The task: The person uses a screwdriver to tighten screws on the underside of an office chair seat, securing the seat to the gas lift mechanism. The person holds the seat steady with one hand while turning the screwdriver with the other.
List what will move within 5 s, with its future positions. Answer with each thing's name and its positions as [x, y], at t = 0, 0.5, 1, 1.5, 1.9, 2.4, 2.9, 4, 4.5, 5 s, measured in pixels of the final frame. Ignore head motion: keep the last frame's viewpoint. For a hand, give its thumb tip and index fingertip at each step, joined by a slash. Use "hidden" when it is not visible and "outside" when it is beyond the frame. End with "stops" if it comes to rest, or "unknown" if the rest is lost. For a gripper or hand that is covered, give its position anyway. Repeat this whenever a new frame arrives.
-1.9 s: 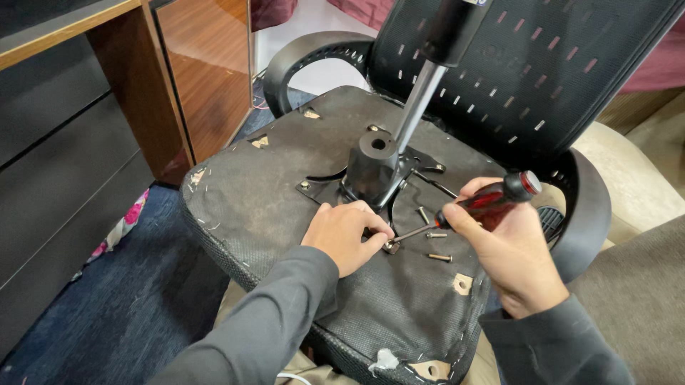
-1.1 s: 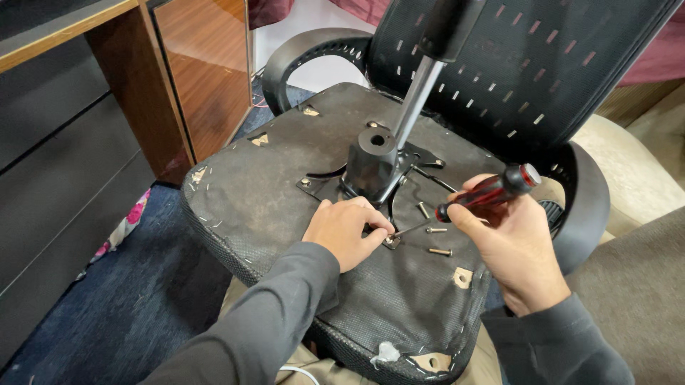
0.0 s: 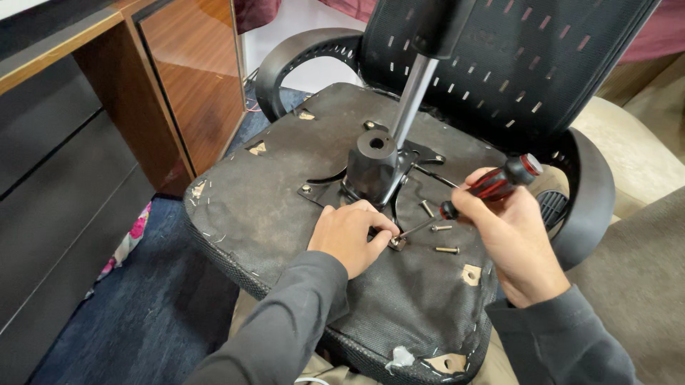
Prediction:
red and black screwdriver: [482, 191] [488, 201] [487, 206] [486, 202] [487, 205] stops
right hand: [456, 193]/[462, 184] [460, 194]/[465, 199] [453, 204]/[464, 201] [469, 213]/[478, 192] [470, 214]/[478, 196] [471, 224]/[479, 196] [467, 208]/[477, 196] [472, 213]/[483, 188] [461, 209]/[475, 197] [469, 211]/[484, 190]

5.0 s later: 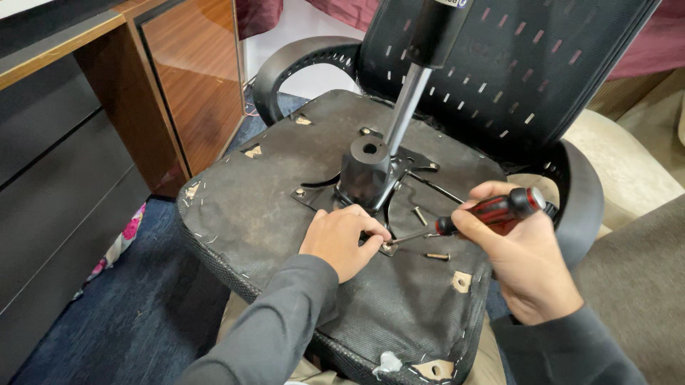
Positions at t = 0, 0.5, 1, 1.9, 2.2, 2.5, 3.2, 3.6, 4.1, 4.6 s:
right hand: [460, 216]/[475, 196] [459, 218]/[470, 198] [449, 218]/[458, 209] [457, 219]/[464, 202] [457, 226]/[467, 206] [459, 217]/[474, 200] [453, 217]/[464, 204] [456, 212]/[469, 194] [465, 211]/[474, 200] [449, 213]/[456, 203]

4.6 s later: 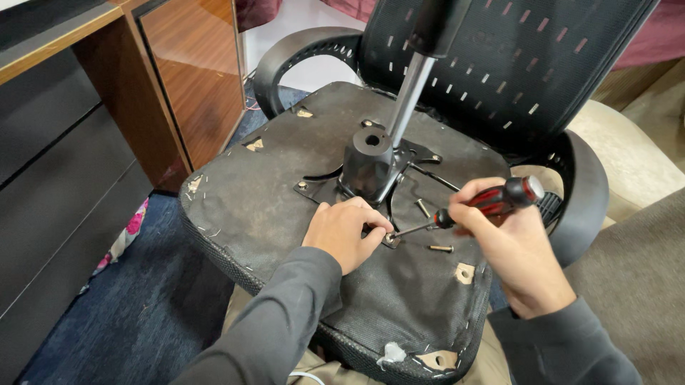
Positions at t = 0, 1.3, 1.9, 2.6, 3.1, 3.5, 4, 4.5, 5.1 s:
right hand: [453, 206]/[459, 196] [459, 205]/[468, 194] [467, 211]/[474, 193] [456, 200]/[463, 190] [457, 205]/[466, 187] [463, 213]/[476, 189] [462, 219]/[468, 193] [451, 212]/[460, 198] [468, 206]/[476, 192]

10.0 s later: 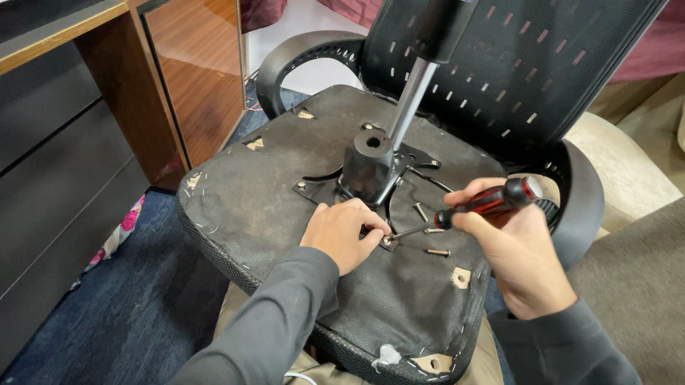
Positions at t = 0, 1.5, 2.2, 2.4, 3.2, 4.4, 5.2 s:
right hand: [456, 215]/[468, 190] [459, 212]/[471, 200] [455, 206]/[460, 206] [450, 214]/[459, 201] [465, 197]/[469, 195] [445, 211]/[455, 201] [457, 217]/[466, 194]

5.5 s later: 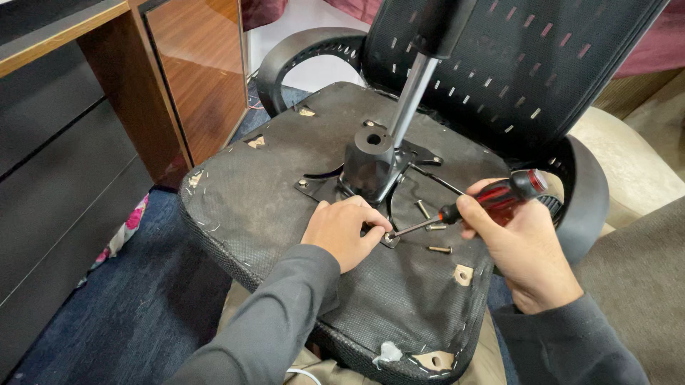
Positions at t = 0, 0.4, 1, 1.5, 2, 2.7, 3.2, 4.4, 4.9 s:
right hand: [458, 202]/[460, 198] [454, 204]/[460, 200] [463, 210]/[474, 184] [459, 206]/[469, 193] [468, 214]/[479, 186] [466, 216]/[478, 183] [459, 208]/[469, 195] [466, 211]/[478, 183] [462, 202]/[470, 192]

